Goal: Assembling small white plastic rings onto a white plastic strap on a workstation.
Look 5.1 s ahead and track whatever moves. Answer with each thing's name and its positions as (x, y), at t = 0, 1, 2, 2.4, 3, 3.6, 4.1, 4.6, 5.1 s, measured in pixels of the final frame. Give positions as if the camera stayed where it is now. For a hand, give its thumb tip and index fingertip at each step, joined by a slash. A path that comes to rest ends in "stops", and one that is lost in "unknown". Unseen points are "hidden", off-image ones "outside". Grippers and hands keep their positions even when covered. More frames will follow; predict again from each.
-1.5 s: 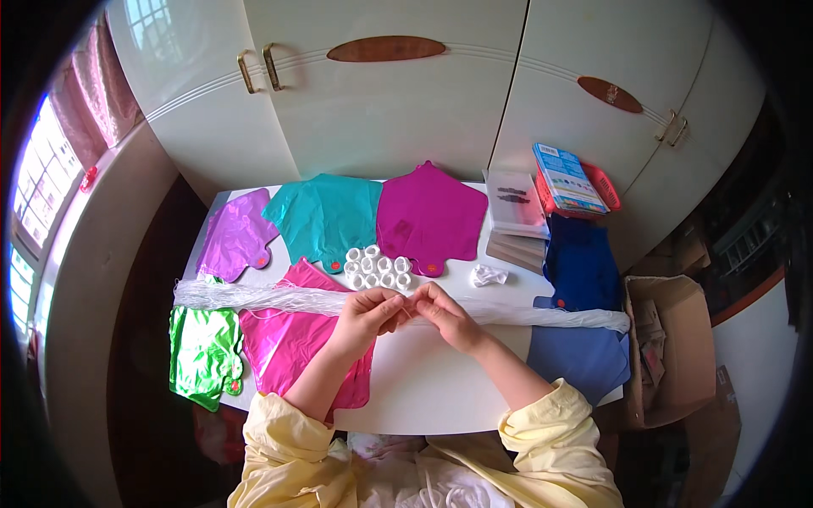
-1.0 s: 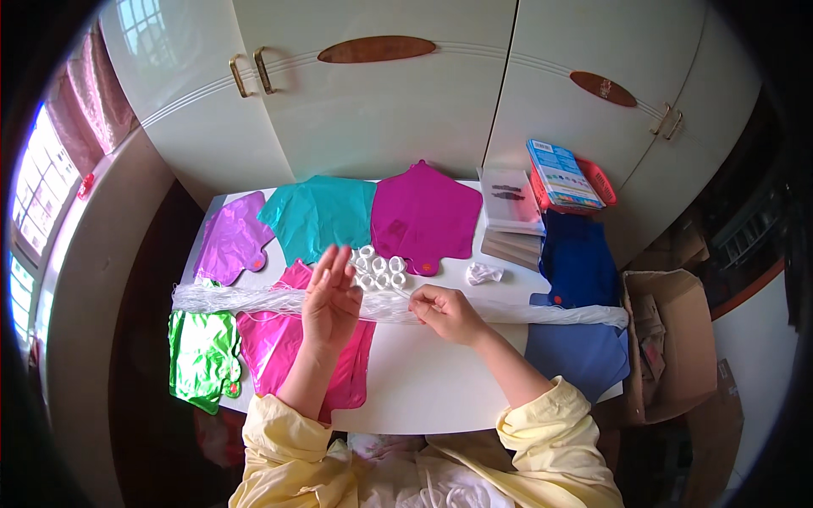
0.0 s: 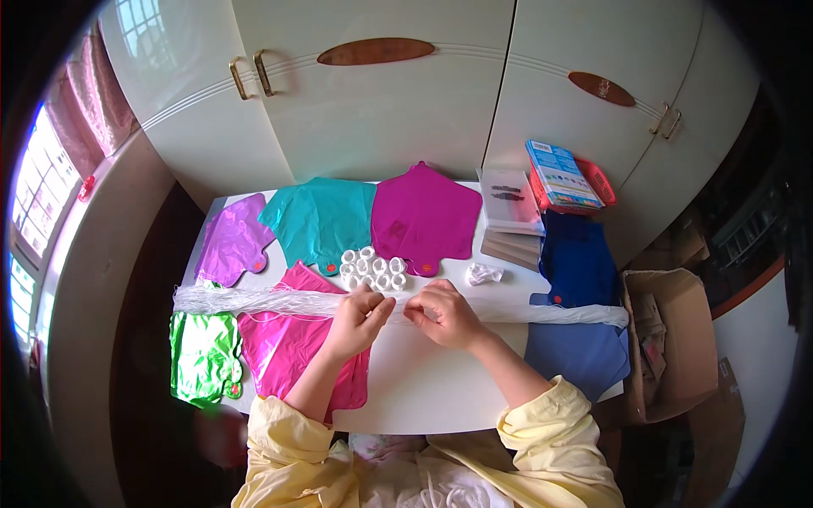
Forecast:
white plastic ribbon strand: (386, 300) (381, 299) (355, 278) (375, 276) (376, 297) (369, 274) (374, 285) (384, 290) (374, 294)
left hand: (390, 299)/(380, 318) (355, 277)/(358, 298) (310, 262)/(311, 232) (329, 272)/(333, 298) (348, 292)/(356, 299) (340, 279)/(361, 272) (357, 283)/(368, 289) (367, 293)/(384, 287) (353, 296)/(372, 294)
right hand: (409, 315)/(411, 311) (413, 305)/(420, 305) (420, 308)/(424, 309) (432, 283)/(435, 285) (414, 302)/(414, 301) (407, 311)/(412, 309) stops

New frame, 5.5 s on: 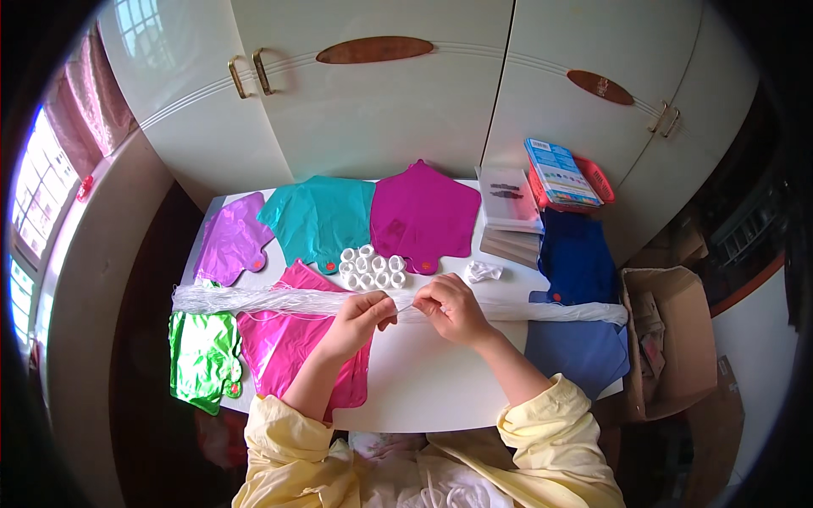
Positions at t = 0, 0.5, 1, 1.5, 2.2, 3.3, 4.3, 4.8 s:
white plastic ribbon strand: (395, 311) (400, 310) (384, 300) (383, 309) (389, 305) (406, 307) (410, 314) (408, 301)
left hand: (388, 301)/(397, 312) (391, 311)/(406, 312) (381, 309)/(394, 303) (369, 300)/(378, 317) (396, 309)/(396, 318) (394, 311)/(403, 310) (403, 320)/(416, 318) (400, 314)/(412, 302)

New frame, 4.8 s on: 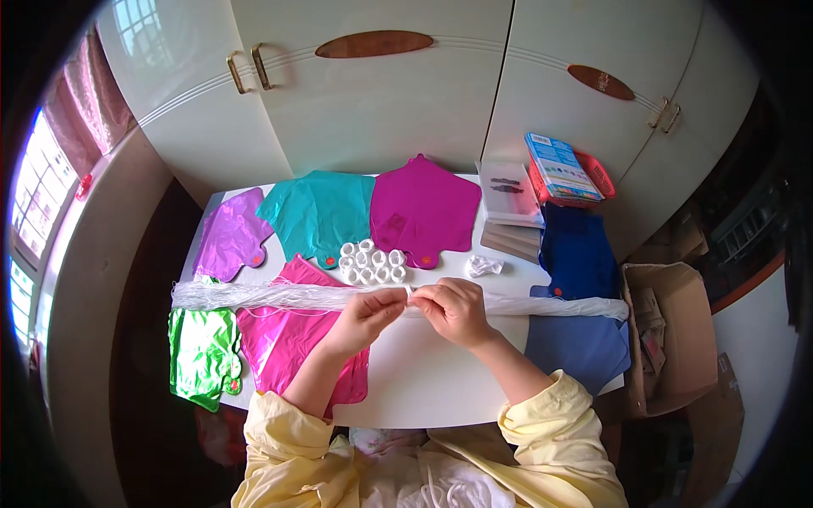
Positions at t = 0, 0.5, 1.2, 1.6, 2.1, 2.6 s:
white plastic ribbon strand: (409, 295) (402, 290) (407, 297) (410, 316) (408, 311) (398, 297)
left hand: (401, 308)/(413, 296) (392, 308)/(407, 283) (405, 309)/(413, 300) (407, 326)/(414, 323) (408, 319)/(397, 306) (394, 306)/(387, 299)
right hand: (414, 297)/(420, 296) (412, 295)/(417, 296) (409, 303)/(416, 297) (414, 323)/(414, 310) (412, 312)/(415, 306) (403, 298)/(404, 293)

